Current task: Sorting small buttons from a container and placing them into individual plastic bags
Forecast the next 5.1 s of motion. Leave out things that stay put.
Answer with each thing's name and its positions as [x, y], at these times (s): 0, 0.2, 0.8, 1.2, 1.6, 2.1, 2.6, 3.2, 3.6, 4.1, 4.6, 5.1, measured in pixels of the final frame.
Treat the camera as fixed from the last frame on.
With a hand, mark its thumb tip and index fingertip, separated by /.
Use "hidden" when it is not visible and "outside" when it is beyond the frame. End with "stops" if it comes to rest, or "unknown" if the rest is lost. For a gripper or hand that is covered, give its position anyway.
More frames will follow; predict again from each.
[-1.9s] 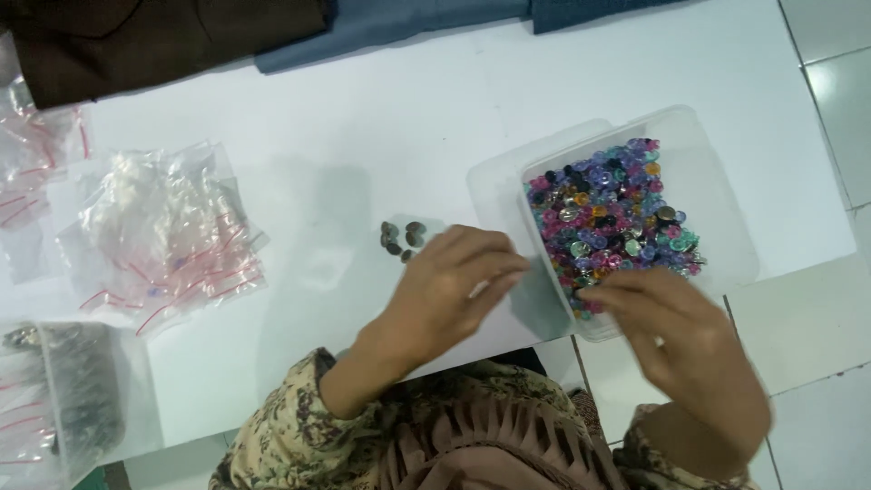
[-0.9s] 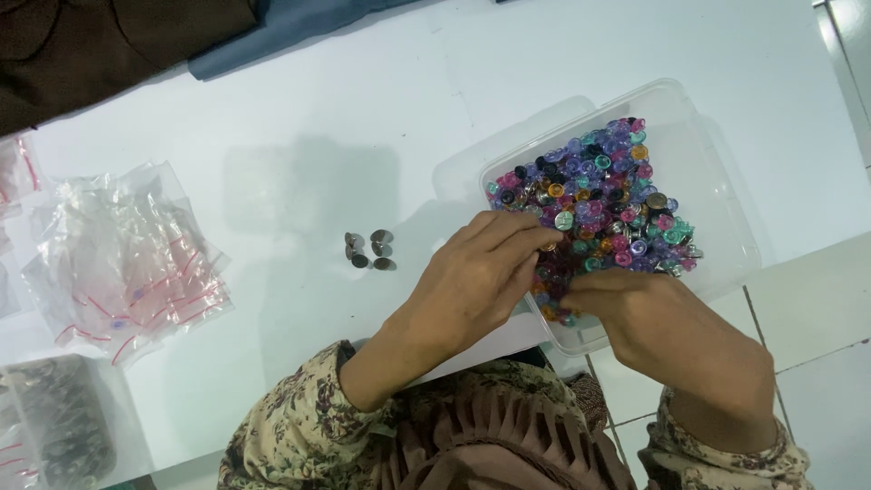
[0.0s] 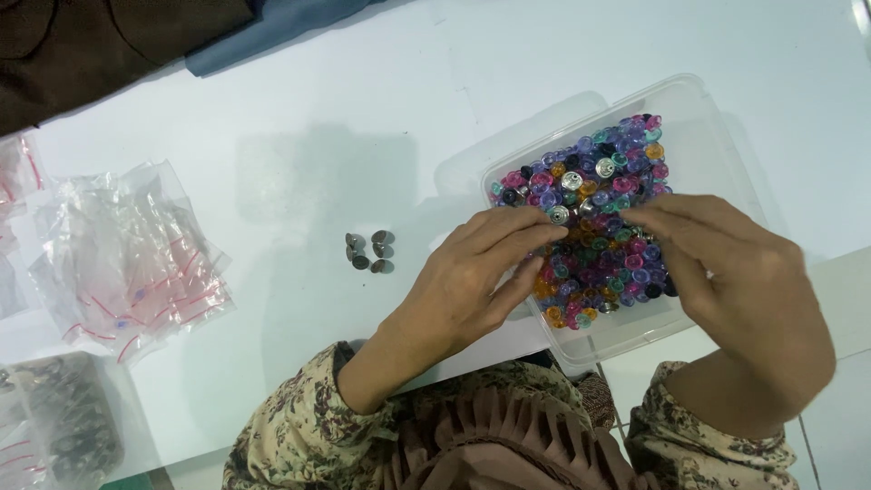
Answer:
left hand: [540, 261]/[563, 228] [540, 260]/[563, 227] [544, 258]/[548, 201] [550, 265]/[546, 196] [550, 264]/[543, 193] [553, 267]/[510, 169] [558, 276]/[516, 171] [554, 277]/[523, 178] [551, 280]/[518, 178] stops
right hand: [664, 237]/[625, 213] [628, 225]/[601, 187] [623, 224]/[584, 188] [588, 215]/[572, 190] [600, 226]/[573, 196] [599, 226]/[539, 218] [680, 174]/[617, 168] [651, 210]/[579, 165] [639, 254]/[569, 244] [690, 215]/[638, 205] [597, 148]/[626, 155] [593, 156]/[617, 159]

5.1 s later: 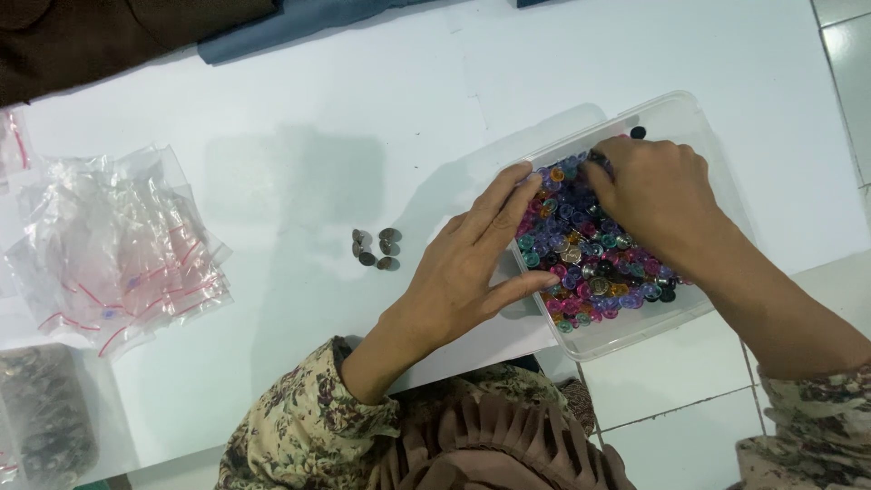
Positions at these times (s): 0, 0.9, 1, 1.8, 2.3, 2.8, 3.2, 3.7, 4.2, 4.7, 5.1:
round metal button: hidden [553, 221] [551, 220] [546, 218] [540, 244] [357, 300] stops
round metal button: hidden hidden hidden hidden [567, 237] [412, 324] [391, 290] [387, 284] stops
left hand: [553, 278]/[536, 179] [548, 230]/[538, 223] [546, 229]/[539, 220] [541, 231]/[538, 217] [530, 262]/[538, 244] [355, 310]/[345, 304] [360, 305]/[356, 297] [349, 303]/[346, 291] [351, 302]/[348, 291] [424, 293]/[425, 278] [569, 259]/[581, 234]
right hand: [590, 165]/[611, 169] [574, 215]/[556, 212] [576, 217]/[561, 202] [577, 231]/[556, 228] [579, 248]/[560, 233] [409, 344]/[396, 322] [386, 292]/[379, 286] [388, 291]/[381, 284] [394, 294]/[385, 287] [461, 403]/[441, 377] [671, 283]/[645, 254]

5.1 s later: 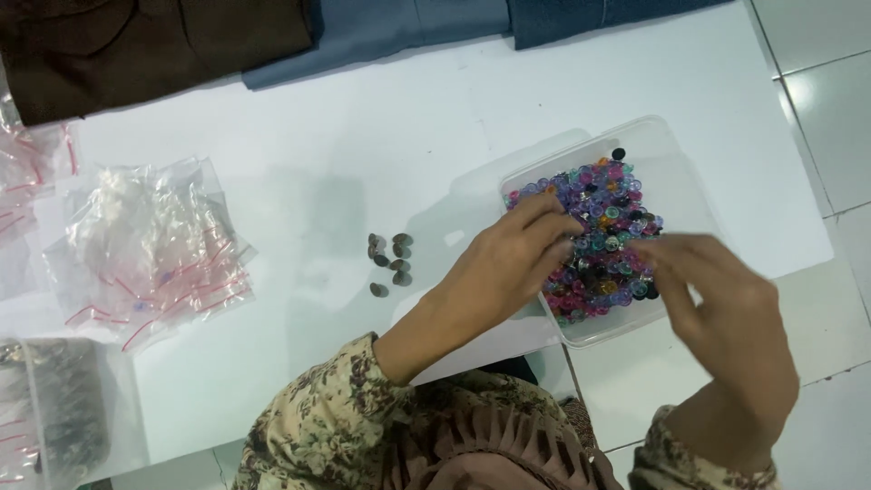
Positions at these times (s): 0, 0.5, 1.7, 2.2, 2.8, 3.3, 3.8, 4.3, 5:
round metal button: hidden hidden hidden hidden hidden hidden [544, 253] [368, 250] hidden
round metal button: hidden hidden hidden hidden hidden hidden hidden [564, 276] [385, 229]
left hand: [568, 245]/[577, 225] [551, 231]/[568, 210] [554, 221]/[558, 218] [543, 228]/[562, 214] [566, 233]/[561, 234] [570, 259]/[570, 255] [532, 258]/[536, 249] [363, 258]/[366, 252] [370, 232]/[368, 227]
right hand: [656, 267]/[632, 241] [633, 241]/[597, 216] [629, 227]/[580, 196] [613, 236]/[577, 190] [589, 259]/[568, 200] [589, 280]/[557, 218] [575, 289]/[557, 274] [574, 283]/[561, 272] [372, 236]/[356, 234]

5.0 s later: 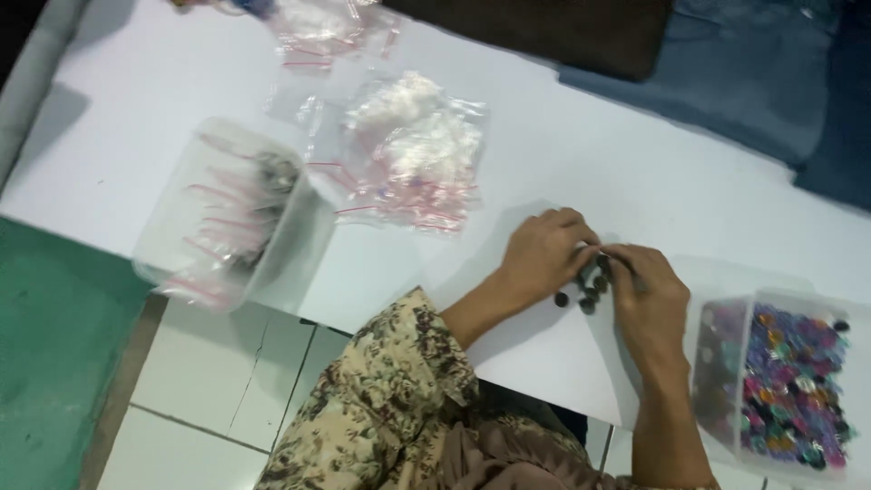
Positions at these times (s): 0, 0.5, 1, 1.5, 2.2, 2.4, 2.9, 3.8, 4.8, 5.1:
round metal button: [603, 256] [597, 254] [591, 252] [591, 252] [591, 252] [591, 252] hidden hidden hidden [618, 236]
small clear zip bag: hidden hidden hidden [354, 204] [588, 253] [605, 250] [597, 252] [592, 248] [580, 237] [581, 240]
left hand: [592, 251]/[592, 245] [452, 215]/[454, 203] [350, 241]/[347, 226] [337, 241]/[334, 228] [571, 249]/[560, 239] [599, 245]/[587, 236] [586, 250]/[582, 243] [598, 282]/[610, 218] [596, 269]/[604, 208] [594, 272]/[605, 212]
right hand: [613, 257]/[604, 248] [510, 217]/[495, 210] [342, 180]/[340, 156] [346, 173]/[350, 168] [611, 263]/[609, 253] [615, 259]/[619, 249] [616, 254]/[615, 253] [600, 269]/[602, 270] [602, 252]/[598, 249] [623, 244]/[624, 232]

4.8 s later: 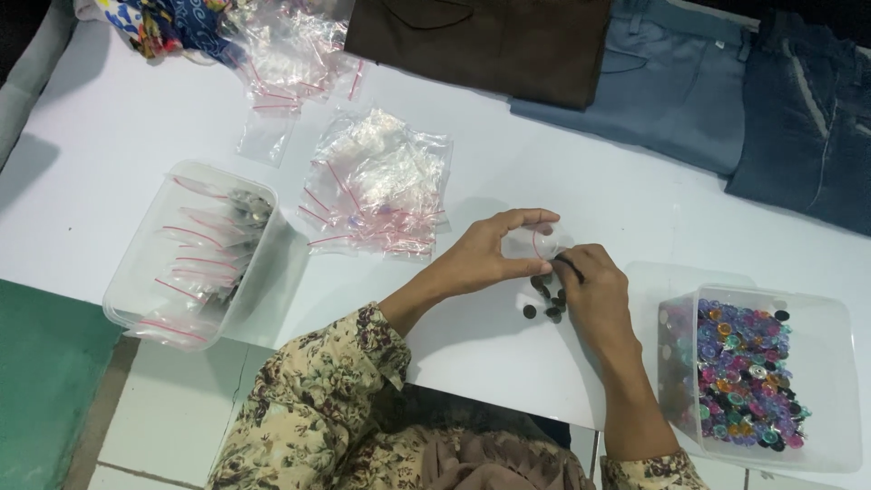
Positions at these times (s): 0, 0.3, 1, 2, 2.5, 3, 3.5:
right hand: [560, 260]/[556, 258] [574, 251]/[573, 239] [576, 256]/[576, 240] [550, 278]/[539, 267] [575, 253]/[566, 240] [573, 256]/[569, 240] [564, 288]/[565, 272]

